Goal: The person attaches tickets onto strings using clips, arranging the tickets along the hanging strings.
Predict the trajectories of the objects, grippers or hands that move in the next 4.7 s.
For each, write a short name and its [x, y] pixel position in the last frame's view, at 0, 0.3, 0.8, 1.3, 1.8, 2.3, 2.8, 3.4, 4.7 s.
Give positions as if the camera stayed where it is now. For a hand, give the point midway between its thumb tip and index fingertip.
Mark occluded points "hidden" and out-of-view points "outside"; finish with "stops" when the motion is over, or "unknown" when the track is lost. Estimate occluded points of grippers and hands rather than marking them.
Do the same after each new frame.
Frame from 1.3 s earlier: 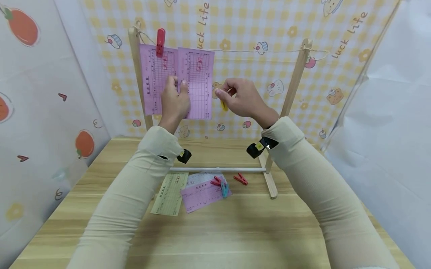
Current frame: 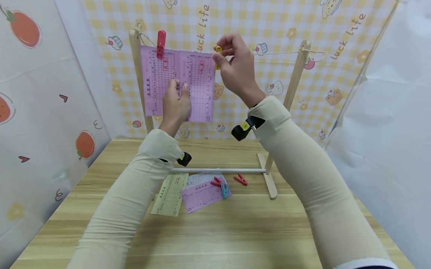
yellow clip: [218, 58] [214, 53] [207, 52] [203, 47] [197, 42] [193, 46] [194, 50] [193, 50] [194, 56]
right hand: [213, 48] [211, 44] [209, 38] [207, 32] [201, 26] [195, 26] [194, 32] [191, 37] [207, 39]

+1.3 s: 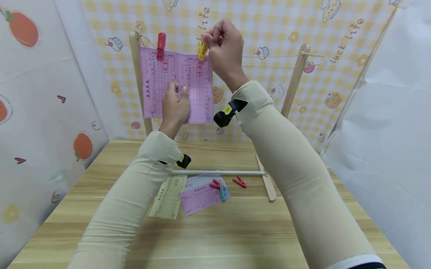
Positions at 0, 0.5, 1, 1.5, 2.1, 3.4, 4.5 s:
yellow clip: [203, 49] [197, 45] [193, 48] [194, 53] [194, 53] [194, 58] [194, 58]
left hand: [182, 86] [181, 87] [179, 84] [180, 84] [179, 85] [179, 89] [174, 105]
right hand: [207, 34] [201, 29] [195, 29] [194, 34] [191, 39] [207, 42] [236, 75]

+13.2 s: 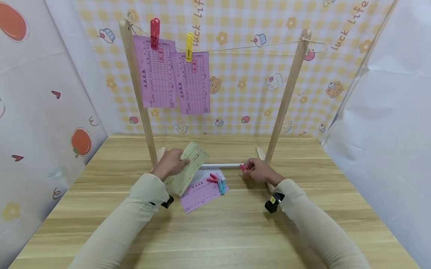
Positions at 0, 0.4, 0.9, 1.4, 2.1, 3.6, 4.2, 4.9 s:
pale yellow paper ticket: [186, 169] [189, 166] [196, 160] [199, 157] [204, 150] [212, 138] [212, 133] [216, 125]
red clip: [244, 167] [245, 166] [246, 162] [246, 159] [249, 156] [249, 146] [249, 140] [248, 129]
left hand: [186, 161] [190, 157] [196, 151] [199, 148] [204, 142] [211, 128] [210, 124] [213, 116]
right hand: [243, 172] [243, 170] [243, 167] [244, 163] [247, 159] [247, 148] [246, 141] [246, 132]

